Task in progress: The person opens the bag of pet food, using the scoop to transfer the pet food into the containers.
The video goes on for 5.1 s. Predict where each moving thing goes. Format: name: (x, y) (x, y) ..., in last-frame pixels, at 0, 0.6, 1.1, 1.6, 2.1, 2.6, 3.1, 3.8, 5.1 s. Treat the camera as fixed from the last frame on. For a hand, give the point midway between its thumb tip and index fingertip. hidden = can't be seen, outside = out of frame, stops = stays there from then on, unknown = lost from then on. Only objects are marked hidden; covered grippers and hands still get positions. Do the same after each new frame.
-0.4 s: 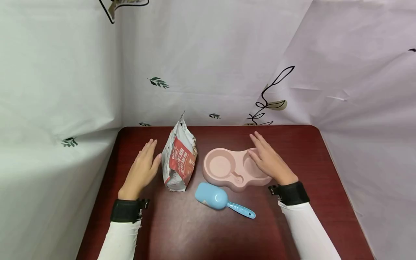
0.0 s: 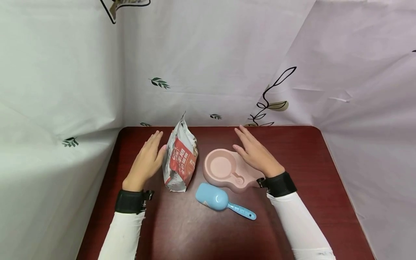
left hand: (163, 139) (169, 124) (176, 123) (181, 119) (180, 120) (180, 123) stops
right hand: (236, 137) (215, 132) (193, 132) (183, 126) stops

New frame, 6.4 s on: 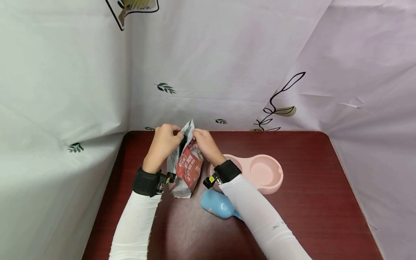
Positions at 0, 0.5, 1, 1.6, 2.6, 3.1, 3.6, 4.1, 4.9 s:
red and white pet food bag: (186, 162) (186, 162) (186, 161) (186, 161) (187, 162) (187, 161) (187, 162) (187, 159) (178, 147)
left hand: (183, 132) (185, 136) (181, 137) (178, 138) (169, 136) (170, 139) (175, 139) (176, 134) (173, 126)
right hand: (194, 135) (187, 141) (192, 145) (201, 146) (218, 145) (214, 146) (206, 141) (206, 150) (193, 151)

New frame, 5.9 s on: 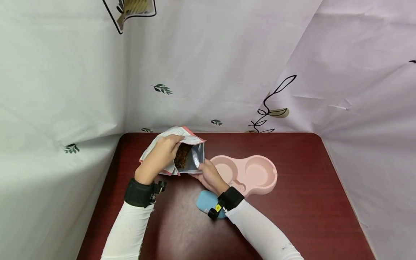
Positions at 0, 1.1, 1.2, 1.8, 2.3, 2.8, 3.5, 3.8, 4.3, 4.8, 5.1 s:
right hand: (195, 162) (239, 183) (246, 187) (245, 214) (240, 220) (239, 222) (238, 220) (238, 219) (232, 228) (231, 227) (236, 222)

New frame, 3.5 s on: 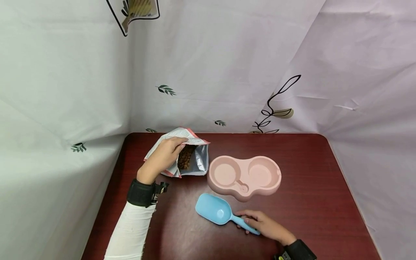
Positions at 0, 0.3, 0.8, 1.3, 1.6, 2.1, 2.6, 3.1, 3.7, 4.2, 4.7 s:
blue plastic scoop: (221, 212) (221, 212) (221, 213) (220, 209) (223, 207) (229, 192) (227, 181) (217, 172) (207, 163) (202, 162) (200, 161)
right hand: (241, 220) (241, 220) (235, 229) (233, 228) (239, 222) (244, 208) (240, 196) (228, 182) (217, 171) (208, 168) (206, 169)

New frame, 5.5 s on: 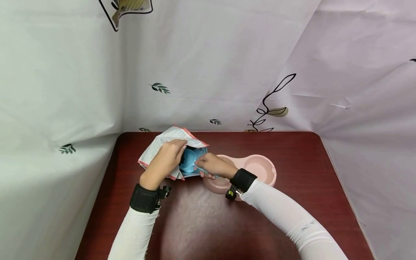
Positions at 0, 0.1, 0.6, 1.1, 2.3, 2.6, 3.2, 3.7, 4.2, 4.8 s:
blue plastic scoop: (191, 162) (191, 162) (191, 162) (196, 163) (224, 176) (238, 180) (242, 178) (243, 176) (244, 174) (244, 170)
right hand: (197, 170) (195, 170) (196, 170) (204, 173) (240, 188) (254, 190) (254, 185) (256, 184) (257, 182) (255, 179)

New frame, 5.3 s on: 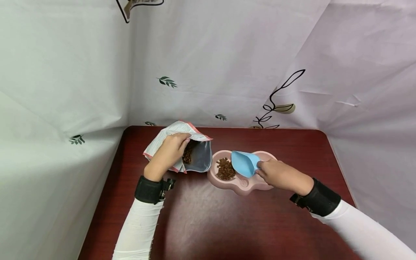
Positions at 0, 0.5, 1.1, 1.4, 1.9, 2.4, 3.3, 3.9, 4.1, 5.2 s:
blue plastic scoop: (250, 165) (243, 165) (226, 162) (213, 159) (204, 156) (200, 156) (197, 158) stops
right hand: (261, 175) (257, 175) (239, 170) (226, 167) (213, 163) (207, 163) (203, 163) (197, 165) (197, 165) (201, 166)

